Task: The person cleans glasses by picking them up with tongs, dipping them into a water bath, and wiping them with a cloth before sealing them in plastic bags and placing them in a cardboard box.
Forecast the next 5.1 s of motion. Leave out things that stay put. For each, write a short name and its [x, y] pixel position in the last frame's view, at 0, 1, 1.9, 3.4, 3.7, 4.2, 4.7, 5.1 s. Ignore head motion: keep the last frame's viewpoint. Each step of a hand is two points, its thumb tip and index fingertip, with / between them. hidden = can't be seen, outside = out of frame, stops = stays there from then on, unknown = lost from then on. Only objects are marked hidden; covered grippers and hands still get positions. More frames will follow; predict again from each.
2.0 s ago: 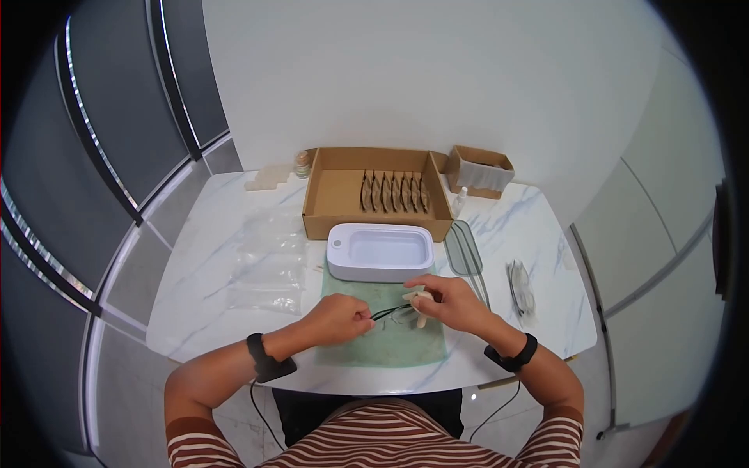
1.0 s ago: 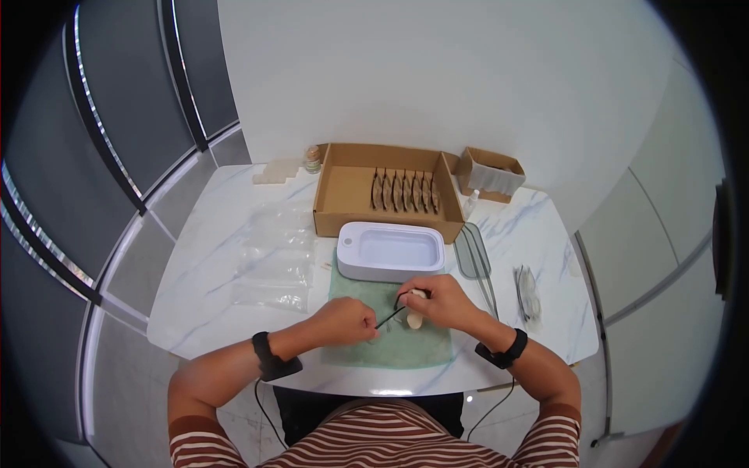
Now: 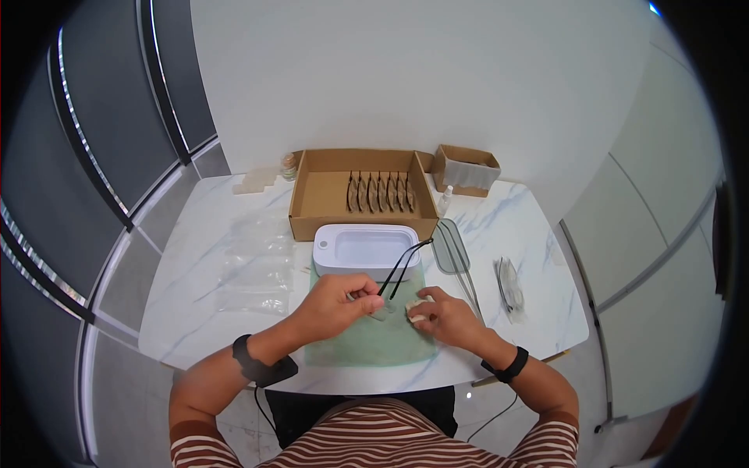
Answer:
black-armed eyeglasses: [392, 295] [391, 309] [395, 318] [369, 306] [364, 310] [370, 311] [363, 309] [370, 307]
beige wiping cloth: [418, 314] [426, 270] [421, 286] [353, 313] [360, 312] [406, 319] [393, 320] [394, 319]
left hand: [380, 303]/[374, 302] [382, 312]/[376, 318] [381, 318]/[377, 314] [347, 322]/[345, 315] [343, 322]/[341, 316] [341, 323]/[341, 318] [341, 318]/[346, 316] [352, 313]/[350, 307]
right hand: [419, 324]/[413, 315] [430, 283]/[427, 274] [430, 291]/[418, 281] [366, 329]/[356, 319] [379, 325]/[364, 314] [420, 314]/[415, 291] [401, 321]/[385, 297] [401, 316]/[391, 302]

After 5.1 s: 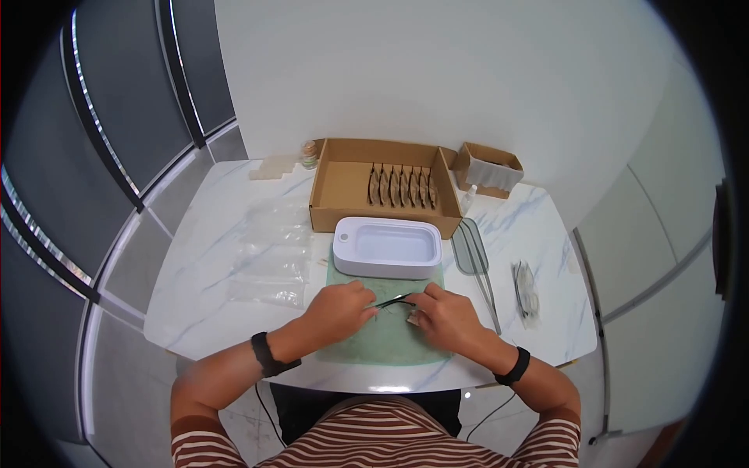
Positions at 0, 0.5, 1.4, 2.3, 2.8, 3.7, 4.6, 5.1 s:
black-armed eyeglasses: [389, 304] [384, 290] [393, 312] [403, 308] [363, 235] [359, 185] stops
beige wiping cloth: [413, 318] [422, 330] [402, 282] [413, 272] [406, 319] stops
left hand: [370, 310]/[369, 304] [370, 298]/[366, 294] [399, 313]/[396, 328] [401, 312]/[409, 320] [358, 244]/[358, 251] [355, 189]/[350, 194] [423, 141]/[417, 147] [520, 293]/[519, 291]
right hand: [420, 316]/[411, 301] [440, 334]/[423, 321] [426, 295]/[413, 278] [430, 287]/[421, 270] [422, 324]/[412, 316] [402, 185]/[396, 187] [506, 193]/[502, 200] [531, 313]/[538, 310]

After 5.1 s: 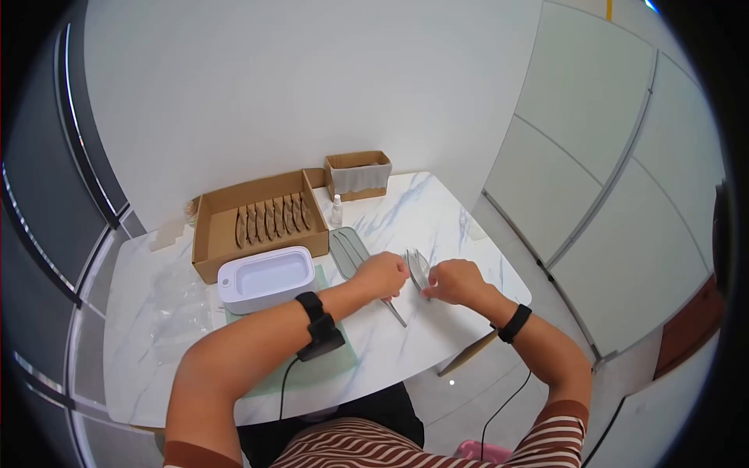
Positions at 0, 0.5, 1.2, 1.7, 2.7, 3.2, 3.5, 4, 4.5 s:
black-armed eyeglasses: [417, 271] [404, 256] [221, 235] [203, 236] [215, 237] [220, 239] [223, 240] [270, 235] [268, 271]
clear plastic bag: [419, 275] [408, 260] [220, 230] [205, 227] [216, 231] [218, 233] [215, 233] [164, 235] [153, 239]
left hand: [403, 281]/[404, 279] [392, 266]/[392, 271] [191, 228]/[204, 228] [178, 225]/[190, 223] [193, 229]/[201, 229] [205, 230]/[208, 231] [202, 229]/[212, 232] [131, 238]/[142, 236] [123, 239]/[132, 238]
right hand: [429, 295]/[437, 289] [420, 262]/[423, 260] [272, 229]/[271, 223] [255, 243]/[250, 240] [255, 249]/[250, 240] [256, 253]/[257, 242] [257, 249]/[257, 240] [303, 234]/[304, 228] [291, 263]/[291, 255]

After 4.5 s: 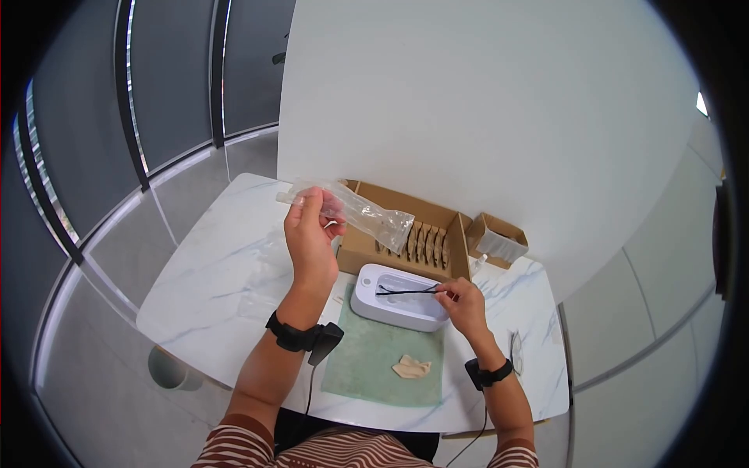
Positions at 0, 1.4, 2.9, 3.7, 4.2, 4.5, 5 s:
clear plastic bag: [353, 213] [324, 307] [324, 307] hidden hidden hidden hidden
long metal tongs: [475, 333] [475, 333] [475, 333] [481, 333] [514, 314] [516, 312] [488, 292]
left hand: [314, 189]/[324, 195] [304, 267]/[306, 272] [326, 212]/[309, 226] [376, 257]/[365, 261] [363, 301]/[369, 278] [362, 304]/[368, 282] [356, 301]/[363, 286]
right hand: [437, 296]/[440, 289] [458, 329]/[456, 322] [495, 322]/[493, 315] [472, 342]/[487, 316] [513, 319]/[515, 306] [521, 316]/[516, 302] [493, 315]/[486, 301]

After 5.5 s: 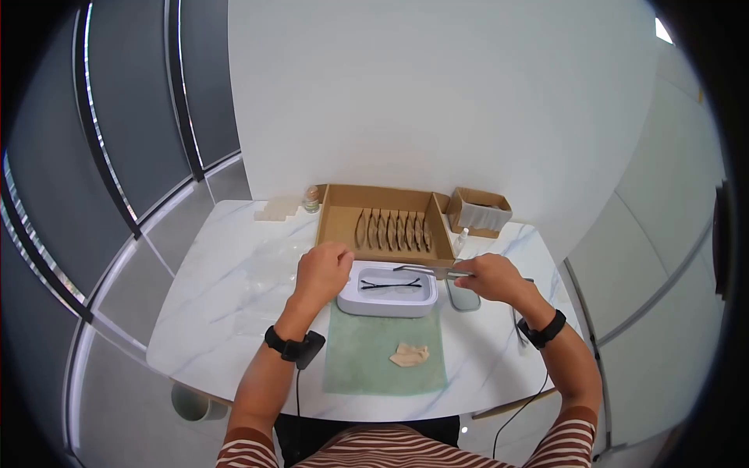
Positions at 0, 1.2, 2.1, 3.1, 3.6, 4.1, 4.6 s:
long metal tongs: [458, 274] [449, 289] [462, 288] [449, 269] [459, 280] [458, 308] [460, 284]
right hand: [459, 282]/[459, 272] [449, 301]/[448, 285] [465, 299]/[462, 285] [452, 280]/[451, 265] [461, 292]/[456, 280] [456, 319]/[453, 300] [462, 296]/[456, 282]

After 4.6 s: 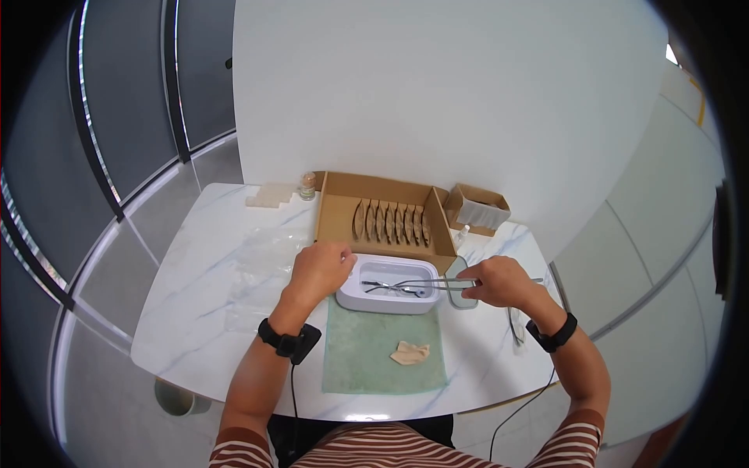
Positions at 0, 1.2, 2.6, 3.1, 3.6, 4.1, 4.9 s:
black-armed eyeglasses: [393, 288] [396, 278] [396, 287] [395, 285] [393, 284] [391, 281] [398, 253]
left hand: [351, 259]/[345, 260] [354, 259]/[346, 259] [351, 258]/[345, 259] [349, 260]/[342, 261] [350, 258]/[342, 259] [350, 256]/[342, 257] [332, 260]/[332, 261]
right hand: [468, 296]/[462, 281] [467, 292]/[465, 274] [461, 304]/[458, 290] [476, 287]/[471, 270] [462, 283]/[457, 268] [453, 288]/[452, 273] [456, 293]/[456, 278]

